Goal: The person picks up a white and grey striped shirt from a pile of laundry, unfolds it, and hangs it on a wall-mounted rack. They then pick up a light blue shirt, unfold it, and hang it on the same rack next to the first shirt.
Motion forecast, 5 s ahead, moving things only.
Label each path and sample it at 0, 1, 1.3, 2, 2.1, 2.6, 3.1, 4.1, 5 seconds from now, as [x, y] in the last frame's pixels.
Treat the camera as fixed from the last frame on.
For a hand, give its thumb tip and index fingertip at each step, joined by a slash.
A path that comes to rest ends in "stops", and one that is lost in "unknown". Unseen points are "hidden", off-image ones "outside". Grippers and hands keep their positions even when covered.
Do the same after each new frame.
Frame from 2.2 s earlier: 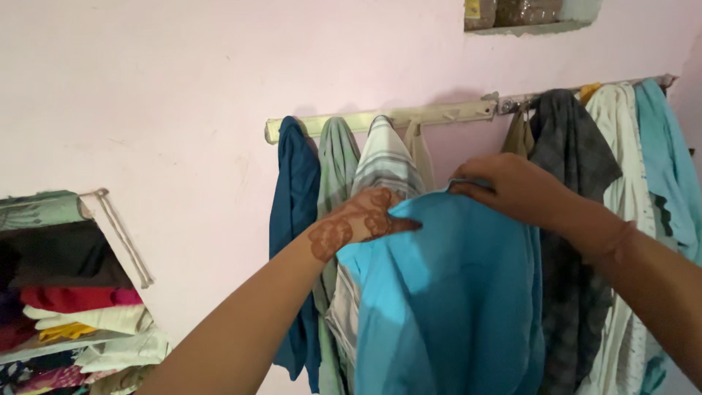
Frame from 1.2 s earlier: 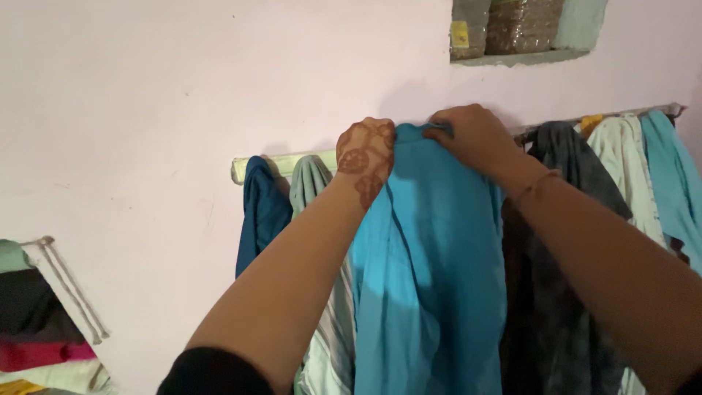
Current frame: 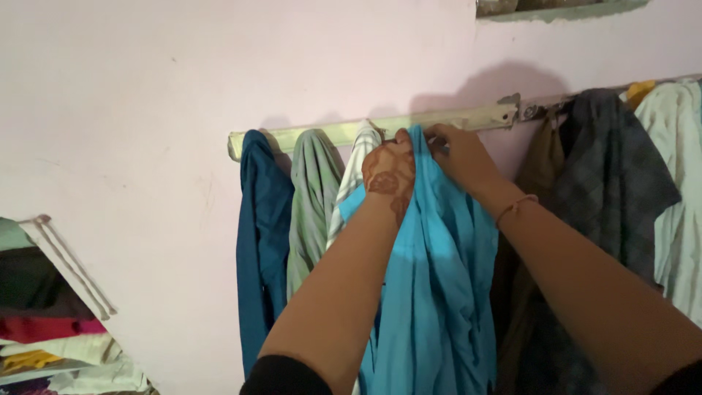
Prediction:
light blue shirt: [437, 280] [433, 308] [433, 311] [439, 310] [443, 312] [469, 322] [457, 311] [429, 303] [429, 300]
left hand: [404, 131]/[405, 149] [410, 220]/[408, 218] [409, 239]/[410, 234] [388, 294]/[382, 276] [377, 308]/[369, 280] [394, 320]/[393, 299] [432, 331]/[427, 320] [377, 319]/[377, 315] [374, 327]/[377, 315]
right hand: [430, 146]/[425, 135] [443, 208]/[432, 212] [441, 233]/[440, 239] [449, 264]/[446, 263] [456, 263]/[458, 257] [477, 277]/[475, 260] [475, 316]/[470, 277] [491, 302]/[499, 278] [470, 331]/[459, 331]

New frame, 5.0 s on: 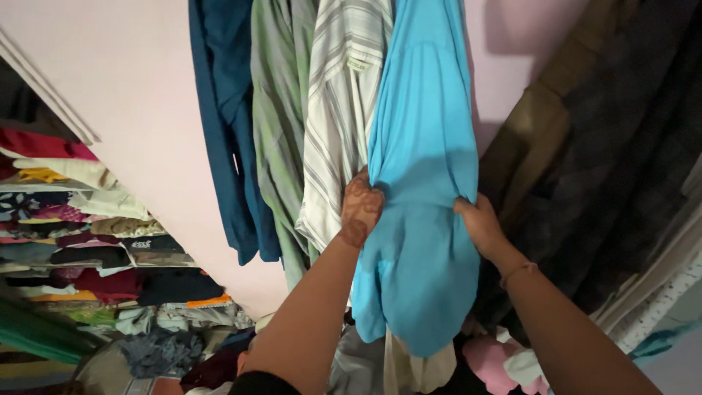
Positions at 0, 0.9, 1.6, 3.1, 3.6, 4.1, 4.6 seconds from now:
light blue shirt: [422, 165] [416, 157] [401, 176] stops
left hand: [360, 183]/[363, 173] [370, 198]/[359, 165] [365, 9]/outside [363, 72]/outside [363, 82]/outside [357, 81]/outside [353, 75]/outside
right hand: [457, 202]/[446, 201] [445, 188]/[449, 174] [365, 10]/outside [339, 66]/outside [359, 74]/[377, 23] [368, 152]/[367, 133] outside

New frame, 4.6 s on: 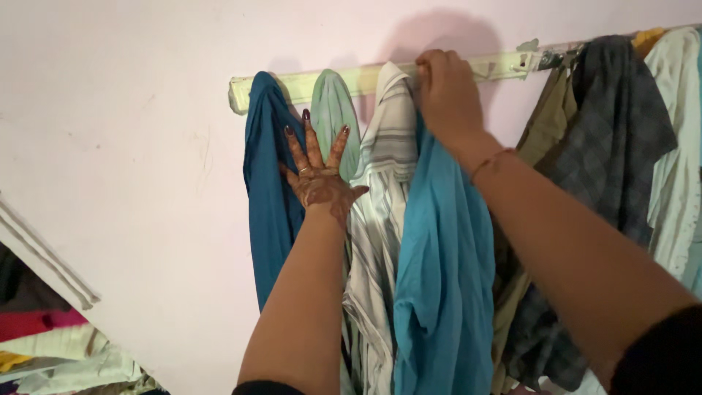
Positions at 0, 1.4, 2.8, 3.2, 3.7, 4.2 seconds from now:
white and grey striped shirt: [375, 241] [375, 241] [377, 225] [372, 216] [371, 223] [373, 231]
left hand: [371, 191]/[346, 124] [375, 191]/[348, 126] [367, 71]/[376, 63] [377, 57]/[383, 57] [386, 49]/[390, 54] [379, 74]/[382, 70]
right hand: [426, 68]/[427, 55] [433, 69]/[439, 68] [416, 72]/[425, 60] [418, 73]/[426, 62] stops

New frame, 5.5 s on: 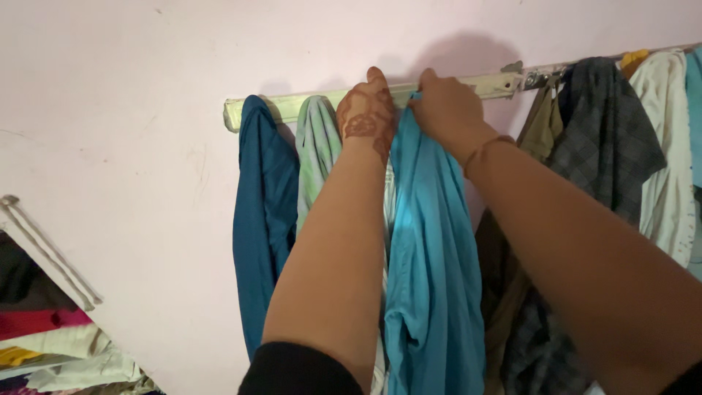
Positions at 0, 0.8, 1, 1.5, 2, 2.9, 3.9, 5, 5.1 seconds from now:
white and grey striped shirt: [388, 219] [389, 215] [391, 217] [397, 203] [392, 210] [369, 254] [371, 245] stops
left hand: [379, 94]/[373, 81] [383, 92]/[376, 83] [383, 90]/[376, 83] [381, 95]/[377, 85] [372, 93]/[370, 85] [363, 97]/[366, 88] [384, 80]/[382, 76] [396, 94]/[392, 86] [395, 89]/[391, 81]
right hand: [411, 103]/[428, 89] [428, 94]/[437, 93] [423, 105]/[438, 88] [421, 98]/[421, 92] [417, 91]/[415, 89] [411, 91]/[410, 95] [408, 99]/[409, 101] [410, 89]/[414, 92] [407, 91]/[413, 96]

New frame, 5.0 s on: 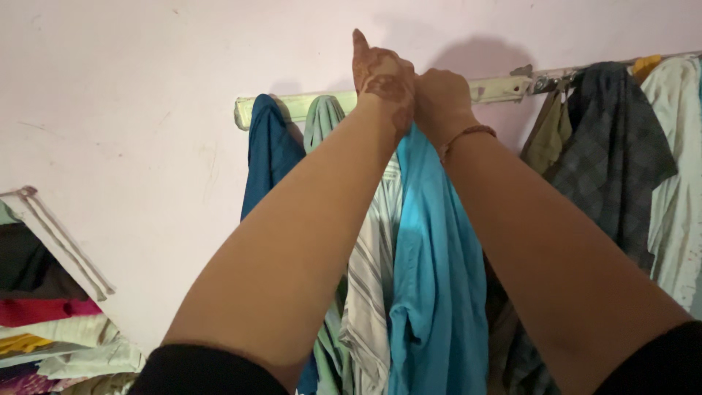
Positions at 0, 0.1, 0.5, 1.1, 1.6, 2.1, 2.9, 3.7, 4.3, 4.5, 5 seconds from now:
white and grey striped shirt: [373, 241] [373, 241] [374, 256] [384, 281] [382, 361] [363, 127] [374, 248] stops
green and grey checked shirt: [332, 318] [332, 318] [332, 318] [332, 318] [332, 318] [332, 318] [313, 269] [319, 279] [318, 270] [314, 262] [315, 249]
left hand: [399, 95]/[397, 88] [399, 91]/[395, 83] [394, 88]/[384, 87] [397, 103]/[384, 93] [395, 87]/[390, 84] [395, 105]/[384, 99] [332, 107]/[331, 104] [339, 112]/[344, 111] [331, 118]/[332, 116] [322, 109]/[325, 107] [323, 97]/[328, 96]

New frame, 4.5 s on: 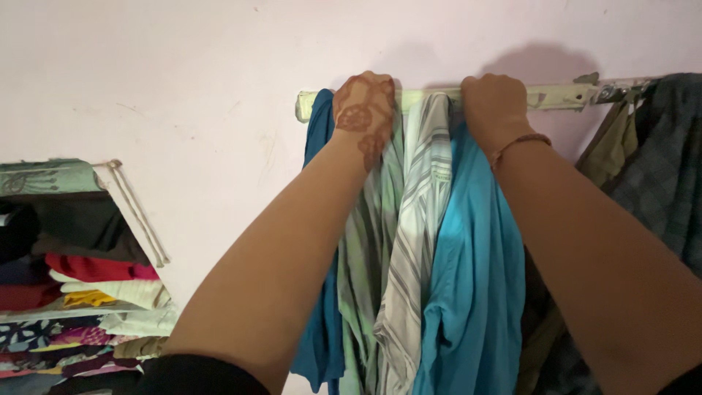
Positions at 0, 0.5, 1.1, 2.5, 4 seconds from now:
dark teal shirt: [324, 302] [324, 302] [324, 302] [324, 302] [322, 246]
left hand: [383, 100]/[385, 99] [385, 89]/[389, 89] [389, 107]/[385, 98] [380, 168]/[377, 153] [321, 87]/[324, 87]

